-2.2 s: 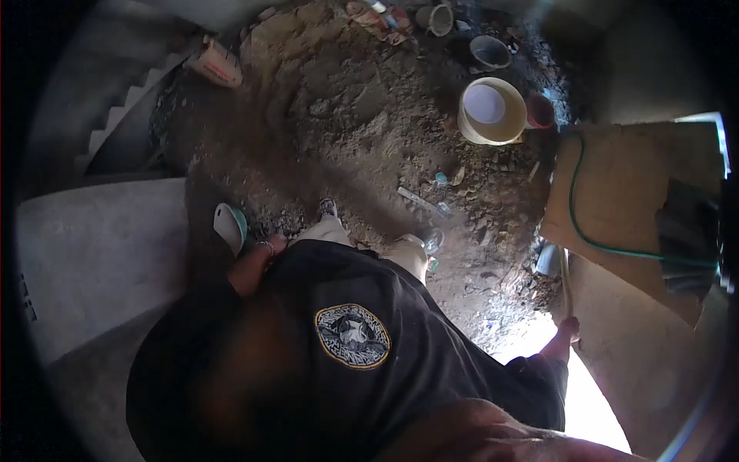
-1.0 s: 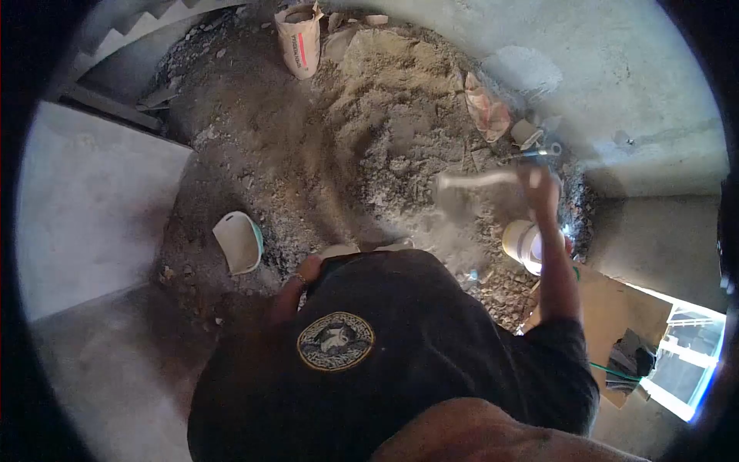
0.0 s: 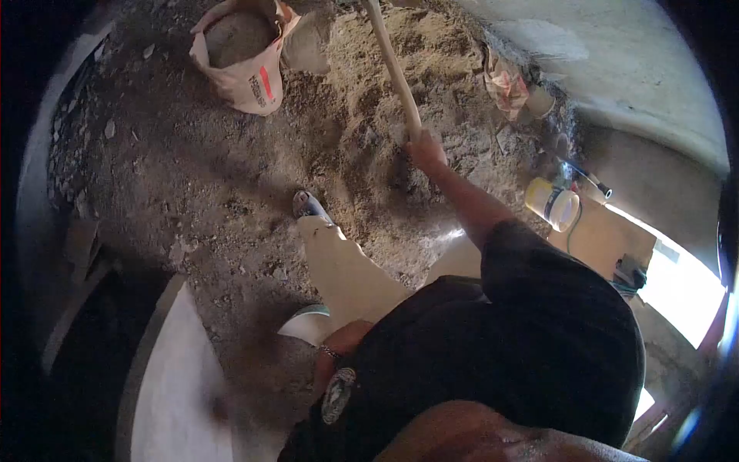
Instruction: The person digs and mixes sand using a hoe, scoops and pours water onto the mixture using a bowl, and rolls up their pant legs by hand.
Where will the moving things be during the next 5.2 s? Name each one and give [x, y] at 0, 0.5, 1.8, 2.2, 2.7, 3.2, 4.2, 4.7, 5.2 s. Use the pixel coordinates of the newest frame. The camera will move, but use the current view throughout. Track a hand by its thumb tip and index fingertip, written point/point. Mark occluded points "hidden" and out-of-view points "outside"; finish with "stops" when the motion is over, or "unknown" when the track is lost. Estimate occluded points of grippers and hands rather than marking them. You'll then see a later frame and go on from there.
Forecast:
wooden-handled hoe: [388, 54] [391, 43] [416, 50] [449, 60] [457, 83] [449, 48] [258, 76] [258, 104] [271, 92]
left hand: [377, 338]/[384, 331] [422, 125]/[402, 121] [421, 114]/[411, 113] [445, 160]/[433, 159] [465, 142]/[455, 141] [436, 171]/[429, 171] [354, 199]/[352, 206] [363, 202]/[364, 218] [392, 195]/[392, 210]
right hand: [412, 144]/[422, 138] [380, 46]/[394, 39] [414, 31]/[411, 39] [446, 50]/[444, 61] [455, 67]/[450, 72] [437, 45]/[437, 53] [244, 73]/[248, 72] [248, 94]/[249, 88] [252, 89]/[257, 84]

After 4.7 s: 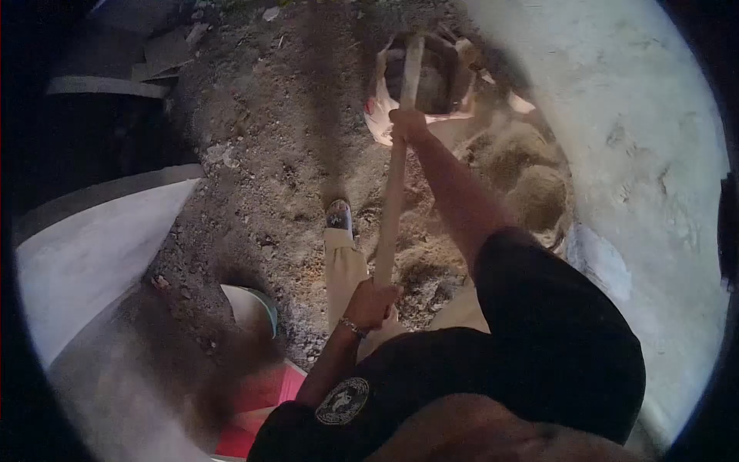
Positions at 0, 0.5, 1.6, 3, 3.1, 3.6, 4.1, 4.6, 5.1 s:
wooden-handled hoe: [400, 148] [420, 156] [635, 70] [512, 240] [527, 240] [536, 188] [466, 120] [423, 114] [436, 131]
left hand: [401, 292]/[390, 302] [430, 313]/[419, 320] [393, 331]/[386, 314] [441, 305]/[435, 297] [448, 300]/[442, 292] [473, 289]/[468, 277] [437, 296]/[429, 285] [388, 257]/[383, 251] [383, 273]/[377, 268]
right hand: [395, 126]/[399, 122] [402, 127]/[408, 127] [576, 29]/[563, 44] [511, 234]/[506, 241] [522, 234]/[516, 239] [524, 185]/[522, 189] [453, 131]/[452, 143] [414, 99]/[414, 110] [421, 129]/[420, 138]

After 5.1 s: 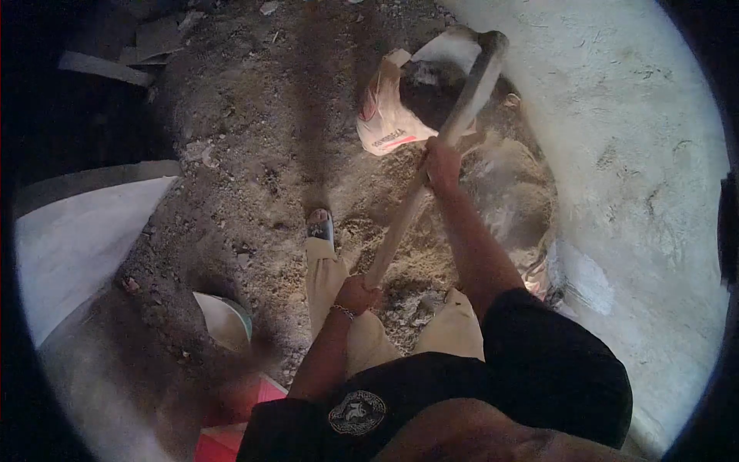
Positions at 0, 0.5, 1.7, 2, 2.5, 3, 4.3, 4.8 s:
wooden-handled hoe: [443, 143] [425, 121] [418, 183] [411, 176] [477, 167] [466, 114] [620, 211] [549, 249]
left hand: [377, 292]/[369, 285] [377, 270]/[369, 272] [416, 320]/[409, 328] [410, 318]/[406, 323] [452, 220]/[425, 225] [450, 137]/[440, 144] [624, 210]/[628, 207] [533, 257]/[528, 252]
right hand: [428, 140]/[425, 150] [407, 129]/[412, 131] [405, 161]/[408, 158] [394, 155]/[397, 154] [501, 284]/[498, 271] [467, 384]/[469, 382] [453, 385]/[454, 384] [549, 258]/[536, 261]

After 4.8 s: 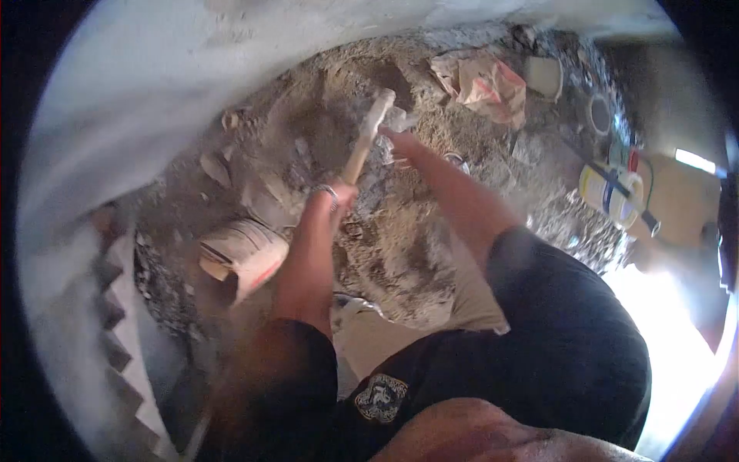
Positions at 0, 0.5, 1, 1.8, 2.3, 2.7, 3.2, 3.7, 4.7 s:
wooden-handled hoe: [364, 143] [373, 222] [399, 173] [397, 190] [323, 198] [338, 189] [400, 200] [367, 238] [364, 283]
left hand: [359, 192]/[352, 195] [378, 304]/[374, 305] [405, 277]/[395, 273] [420, 305]/[411, 300] [385, 256]/[375, 254] [420, 268]/[417, 269] [435, 316]/[427, 309] [374, 335]/[365, 329] [324, 317]/[321, 309]
right hand: [383, 137]/[392, 149] [370, 200]/[371, 207] [389, 167]/[388, 174] [387, 176]/[388, 184] [307, 183]/[316, 188] [313, 191]/[323, 191] [387, 211]/[391, 216] [367, 210]/[369, 218] [381, 263]/[379, 267]

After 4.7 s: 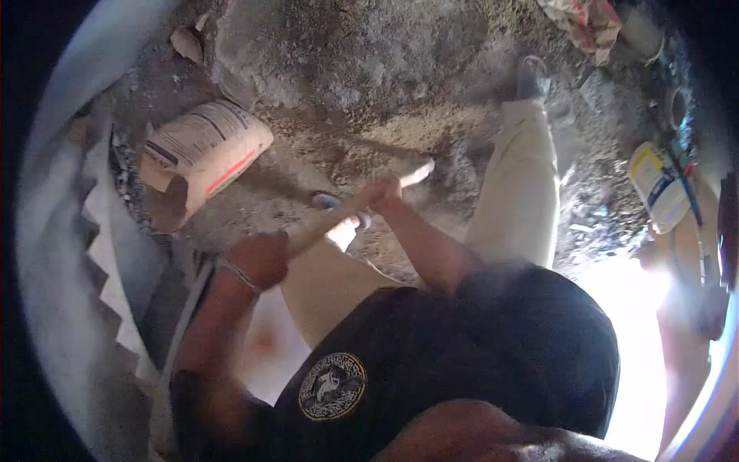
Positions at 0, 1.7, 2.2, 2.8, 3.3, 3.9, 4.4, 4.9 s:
wooden-handled hoe: [358, 204] [482, 133] [323, 196] [374, 111] [475, 78] [341, 140] [364, 97] [199, 211]
left hand: [285, 266]/[283, 250] [344, 253]/[343, 244] [321, 332]/[310, 325] [463, 234]/[461, 231] [390, 228]/[379, 214] [348, 284]/[336, 276] [403, 230]/[400, 226] [343, 263]/[346, 257]
right hand: [387, 173]/[383, 178] [469, 122]/[468, 120] [322, 169]/[322, 175] [356, 111]/[363, 108] [490, 45]/[481, 52] [323, 135]/[327, 145] [312, 144]/[319, 156] [197, 247]/[203, 245]

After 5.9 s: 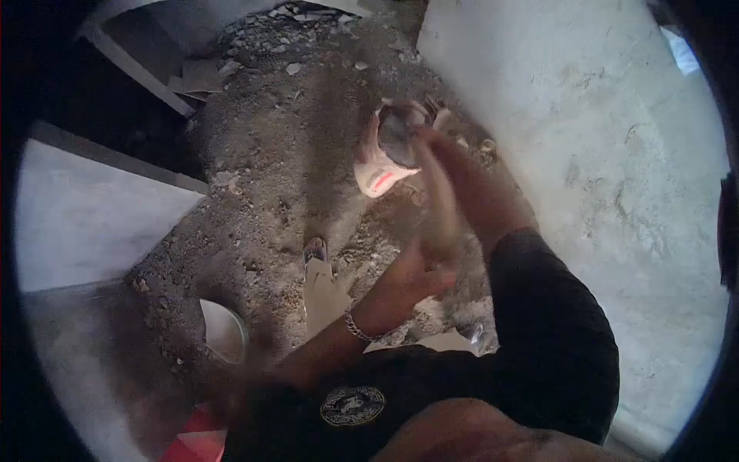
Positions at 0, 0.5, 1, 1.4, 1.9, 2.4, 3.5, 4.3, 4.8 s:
wooden-handled hoe: [434, 176] [551, 215] [457, 264] [457, 260] [499, 301] [445, 276] [460, 289] [487, 277] [435, 281]
left hand: [454, 271]/[446, 232] [549, 309]/[555, 308] [398, 314]/[397, 306] [436, 315]/[426, 314] [453, 309]/[449, 302] [388, 325]/[380, 313] [437, 304]/[429, 295] [391, 294]/[390, 287] [433, 332]/[423, 333]
right hand: [407, 138]/[405, 140] [529, 169]/[520, 171] [462, 253]/[459, 256] [454, 250]/[455, 251] [504, 295]/[498, 296] [448, 267]/[444, 270] [466, 282]/[461, 283] [486, 269]/[482, 270] [419, 269]/[419, 269]

